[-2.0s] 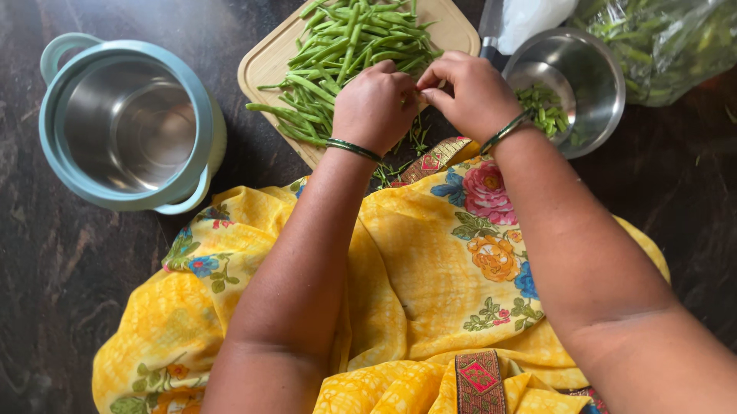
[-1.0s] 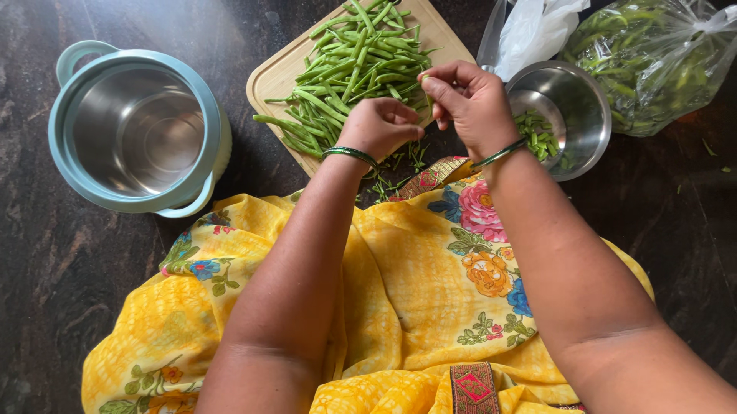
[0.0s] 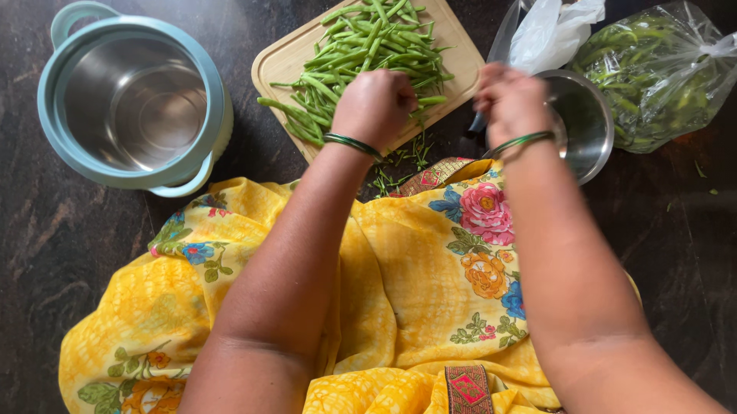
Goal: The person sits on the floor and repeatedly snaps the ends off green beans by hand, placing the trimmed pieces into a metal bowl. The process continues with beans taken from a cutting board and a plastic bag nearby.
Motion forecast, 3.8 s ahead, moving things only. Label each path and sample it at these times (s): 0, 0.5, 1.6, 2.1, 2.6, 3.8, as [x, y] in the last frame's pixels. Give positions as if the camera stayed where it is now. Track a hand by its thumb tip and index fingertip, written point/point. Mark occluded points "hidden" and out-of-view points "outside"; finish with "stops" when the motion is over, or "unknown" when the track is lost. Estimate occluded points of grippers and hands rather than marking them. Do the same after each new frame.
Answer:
green bean: hidden hidden hidden hidden [452, 135] [460, 92]
left hand: [408, 97]/[411, 101] [406, 103]/[404, 108] [410, 135]/[399, 130] [404, 111]/[405, 116] [435, 97]/[448, 66] [452, 99]/[440, 99]
right hand: [486, 76]/[485, 70] [431, 117]/[433, 117] [498, 71]/[495, 74] [477, 105]/[480, 85] [451, 107]/[446, 95] [474, 84]/[465, 75]

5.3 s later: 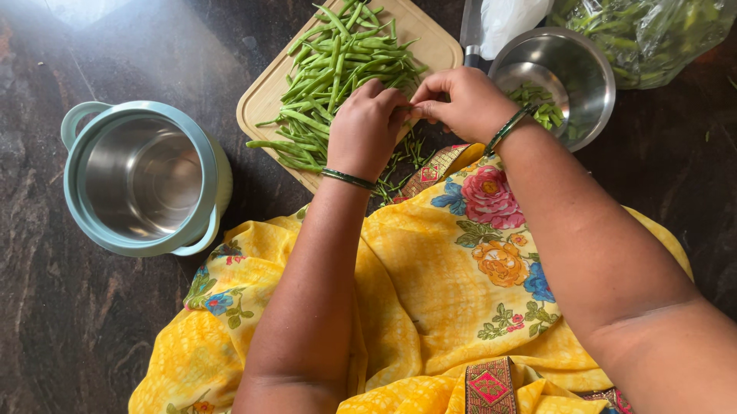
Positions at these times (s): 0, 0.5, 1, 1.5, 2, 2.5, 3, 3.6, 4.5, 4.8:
green bean: hidden [381, 109] [391, 110] [399, 89] [382, 107] [403, 108] [399, 91] [406, 108] [409, 97] hidden
left hand: [410, 109]/[403, 106] [406, 89]/[398, 87] [409, 106]/[400, 85] [396, 92]/[394, 90] [409, 95]/[401, 89] [407, 110]/[405, 104] [400, 94]/[394, 92] [403, 107]/[398, 102] [408, 101]/[401, 98] [405, 115]/[396, 112]
right hand: [421, 110]/[419, 109] [444, 56]/[440, 55] [413, 97]/[414, 88] [408, 87]/[408, 88] [450, 47]/[445, 48] [418, 109]/[415, 100] [435, 67]/[435, 57] [411, 108]/[411, 98] [453, 56]/[450, 56] [409, 103]/[407, 102]

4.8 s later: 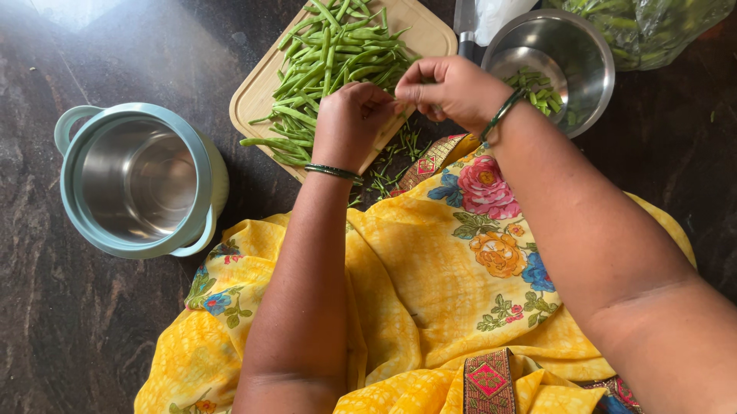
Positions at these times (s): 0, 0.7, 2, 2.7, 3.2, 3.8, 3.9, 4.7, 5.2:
green bean: hidden hidden hidden hidden hidden [397, 96] [410, 107] [391, 90] [397, 96]
left hand: [397, 107]/[388, 104] [382, 116]/[380, 120] [401, 95]/[386, 93] [395, 89]/[383, 89] [361, 118]/[366, 106] [390, 83]/[395, 74] [393, 80]/[392, 71] [398, 95]/[398, 74] [392, 97]/[390, 95]
right hand: [400, 94]/[399, 94] [393, 118]/[399, 111] [404, 76]/[401, 72] [403, 78]/[396, 76] [534, 55]/[527, 57] [409, 86]/[404, 64] [404, 91]/[398, 62] [406, 94]/[401, 84] [407, 100]/[407, 88]

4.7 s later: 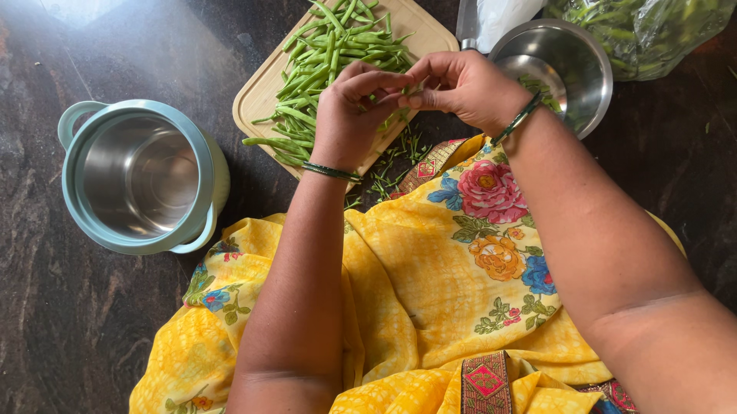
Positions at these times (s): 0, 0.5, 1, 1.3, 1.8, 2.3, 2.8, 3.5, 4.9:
green bean: [397, 94] [403, 101] [395, 94] [391, 90] [418, 97] [406, 85] [406, 97] [379, 102] [392, 99]
left hand: [404, 100]/[405, 79] [398, 101]/[396, 99] [387, 104]/[379, 114] [383, 87]/[384, 96] [407, 112]/[397, 111] [400, 92]/[395, 87] [401, 97]/[396, 98] [399, 92]/[397, 87] [400, 106]/[394, 72]
right hand: [412, 98]/[407, 89] [412, 105]/[413, 93] [397, 112]/[398, 101] [401, 92]/[403, 82] [417, 70]/[419, 57] [419, 87]/[417, 74] [415, 95]/[415, 89] [436, 51]/[429, 50] [413, 81]/[414, 79]

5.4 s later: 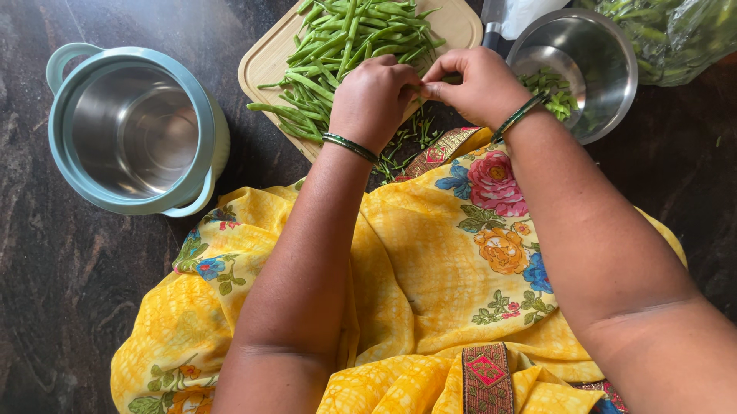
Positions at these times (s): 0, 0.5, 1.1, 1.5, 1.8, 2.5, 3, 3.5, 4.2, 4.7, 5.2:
green bean: [420, 89] [417, 67] [408, 75] [423, 59] [414, 76] hidden hidden [424, 82] hidden hidden hidden
left hand: [417, 87]/[415, 87] [419, 68]/[413, 64] [421, 78]/[414, 68] [427, 67]/[425, 54] [419, 84]/[419, 59] [425, 90]/[427, 87] [418, 69]/[416, 68] [423, 89]/[416, 81] [430, 94]/[412, 94] [424, 75]/[415, 66] [409, 60]/[402, 50]
right hand: [427, 90]/[429, 82] [439, 49]/[438, 51] [441, 68]/[436, 72] [424, 86]/[424, 94] [441, 69]/[445, 65] [435, 87]/[435, 83] [443, 48]/[442, 48] [432, 81]/[430, 74] [453, 47]/[451, 50] [436, 57]/[433, 60] [431, 65]/[425, 65]

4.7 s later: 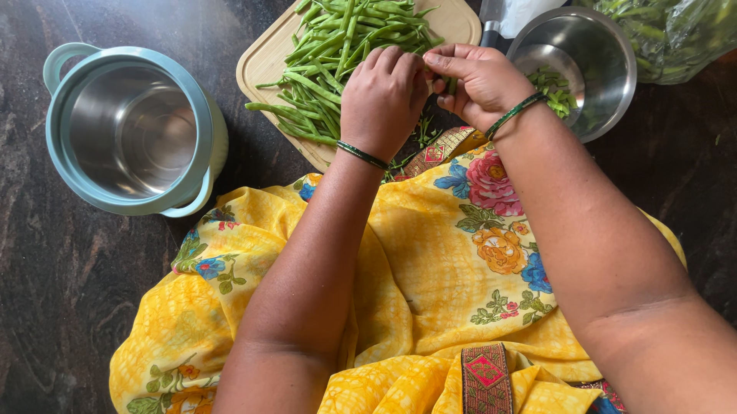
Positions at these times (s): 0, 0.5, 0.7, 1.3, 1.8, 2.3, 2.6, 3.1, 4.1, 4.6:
green bean: hidden hidden hidden hidden [422, 95] [443, 102] [436, 94] [419, 67] [397, 68] [412, 65]
left hand: [422, 75]/[414, 65] [407, 60]/[401, 50] [377, 55]/[374, 52] [389, 95]/[400, 86] [408, 45]/[411, 30] [415, 76]/[408, 67] [416, 62]/[411, 59] [420, 73]/[413, 64] [416, 67]/[411, 55] [430, 65]/[422, 55]
right hand: [435, 56]/[432, 60] [430, 64]/[424, 65] [464, 58]/[453, 55] [475, 63]/[480, 52] [417, 71]/[419, 60] [426, 72]/[427, 69] [444, 43]/[444, 46] [435, 61]/[431, 55] [451, 47]/[442, 50] [423, 72]/[423, 82]

